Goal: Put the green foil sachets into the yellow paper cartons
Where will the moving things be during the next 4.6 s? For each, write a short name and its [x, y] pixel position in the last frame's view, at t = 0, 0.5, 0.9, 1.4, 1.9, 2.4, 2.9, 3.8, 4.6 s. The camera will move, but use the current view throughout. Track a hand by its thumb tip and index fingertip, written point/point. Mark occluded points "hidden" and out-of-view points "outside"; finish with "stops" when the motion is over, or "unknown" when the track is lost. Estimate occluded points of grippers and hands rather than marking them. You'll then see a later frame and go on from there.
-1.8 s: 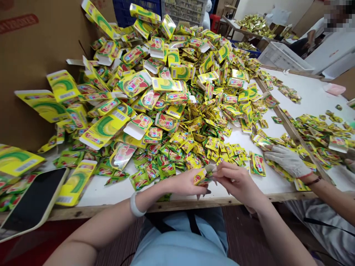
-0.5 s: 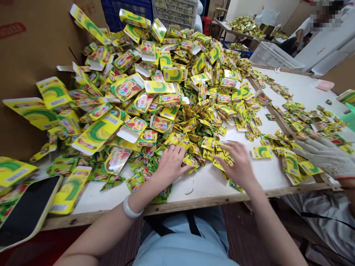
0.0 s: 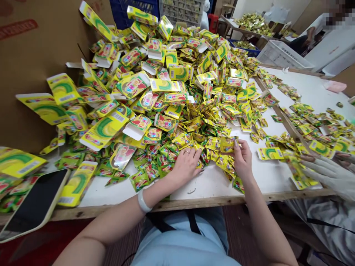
yellow paper carton: [165, 123] [165, 123] [165, 123] [165, 123] [180, 134] [198, 147] [185, 152] [207, 213] [291, 178]
bunch of foil sachets: [227, 145] [229, 161] [211, 156] [211, 159] [204, 180] [203, 169] [221, 182] [217, 206] hidden
left hand: [202, 168]/[201, 153] [205, 152]/[205, 155] [207, 156]/[208, 157] [209, 163]/[208, 159] unknown
right hand: [234, 142]/[231, 144] [232, 165]/[232, 160] [213, 165]/[216, 155] [210, 166]/[211, 154] [202, 182]/[199, 179] [201, 172]/[197, 169] [218, 187]/[213, 184] [222, 211]/[221, 214] [231, 183]/[233, 173]

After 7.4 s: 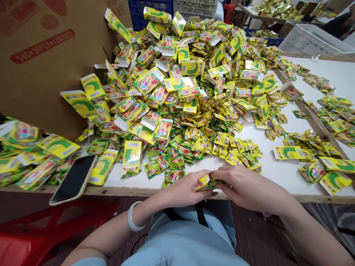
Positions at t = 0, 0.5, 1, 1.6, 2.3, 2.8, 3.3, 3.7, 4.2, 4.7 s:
yellow paper carton: [203, 183] [211, 189] [329, 164] stops
yellow paper carton: [163, 130] [163, 130] [163, 130] [163, 130] [163, 130] [152, 120] [189, 148] [194, 157] [204, 166] [321, 137]
bunch of foil sachets: hidden hidden hidden [199, 153] [210, 167] [223, 160] [200, 138] [202, 154] hidden hidden
left hand: [214, 194]/[218, 180] [222, 207]/[222, 183] [187, 150]/[177, 142] [188, 155]/[190, 160] unknown
right hand: [220, 184]/[210, 185] [218, 198]/[211, 204] [221, 149]/[224, 142] [207, 152]/[212, 154] [207, 172]/[203, 169] [221, 162]/[219, 164] [203, 142]/[198, 141] [208, 155]/[203, 156] [209, 175]/[200, 174] [242, 150]/[244, 141]

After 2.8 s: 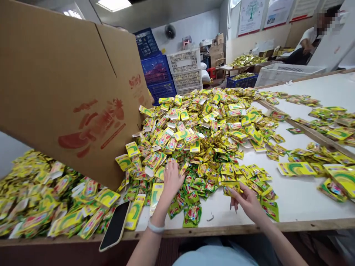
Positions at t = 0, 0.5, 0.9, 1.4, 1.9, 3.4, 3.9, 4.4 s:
yellow paper carton: [173, 164] [198, 179] [204, 186] [214, 192] [290, 154] stops
yellow paper carton: hidden [170, 171] [170, 171] [170, 171] [170, 171] [173, 165] [193, 170] [202, 180]
bunch of foil sachets: [232, 188] [206, 172] [212, 184] hidden hidden hidden hidden hidden
bunch of foil sachets: hidden hidden hidden hidden hidden [210, 187] [206, 187] [205, 170]
left hand: [183, 172]/[180, 167] [211, 193]/[208, 185] [214, 208]/[214, 191] [226, 215]/[222, 187] [199, 183]/[202, 175] [178, 168]/[163, 159] [200, 173]/[201, 169] [215, 190]/[209, 190]
right hand: [229, 190]/[231, 193] [208, 174]/[205, 174] [217, 185]/[214, 186] [220, 202]/[214, 203] [247, 176]/[247, 168] [211, 187]/[213, 189] [209, 195]/[202, 192] [214, 174]/[209, 171]

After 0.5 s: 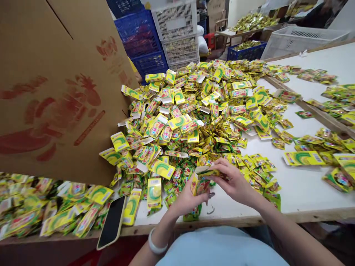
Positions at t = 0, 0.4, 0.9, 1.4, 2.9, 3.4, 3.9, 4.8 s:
yellow paper carton: [199, 185] [206, 190] [216, 195] [316, 154] stops
yellow paper carton: [163, 169] [163, 169] [163, 169] [163, 169] [167, 163] [192, 170] [203, 184] [272, 178]
bunch of foil sachets: [207, 172] [214, 183] hidden hidden hidden hidden hidden hidden
bunch of foil sachets: hidden hidden hidden hidden [210, 184] [206, 184] [206, 171] hidden
left hand: [213, 195]/[208, 182] [216, 208]/[214, 185] [229, 214]/[222, 182] [197, 177]/[200, 168] [174, 162]/[155, 153] [199, 171]/[199, 164] [218, 194]/[210, 190] [218, 201]/[220, 182]
right hand: [210, 175]/[206, 174] [218, 184]/[215, 185] [223, 204]/[216, 204] [251, 171]/[251, 161] [212, 184]/[213, 185] [209, 193]/[202, 189] [217, 176]/[211, 173] unknown

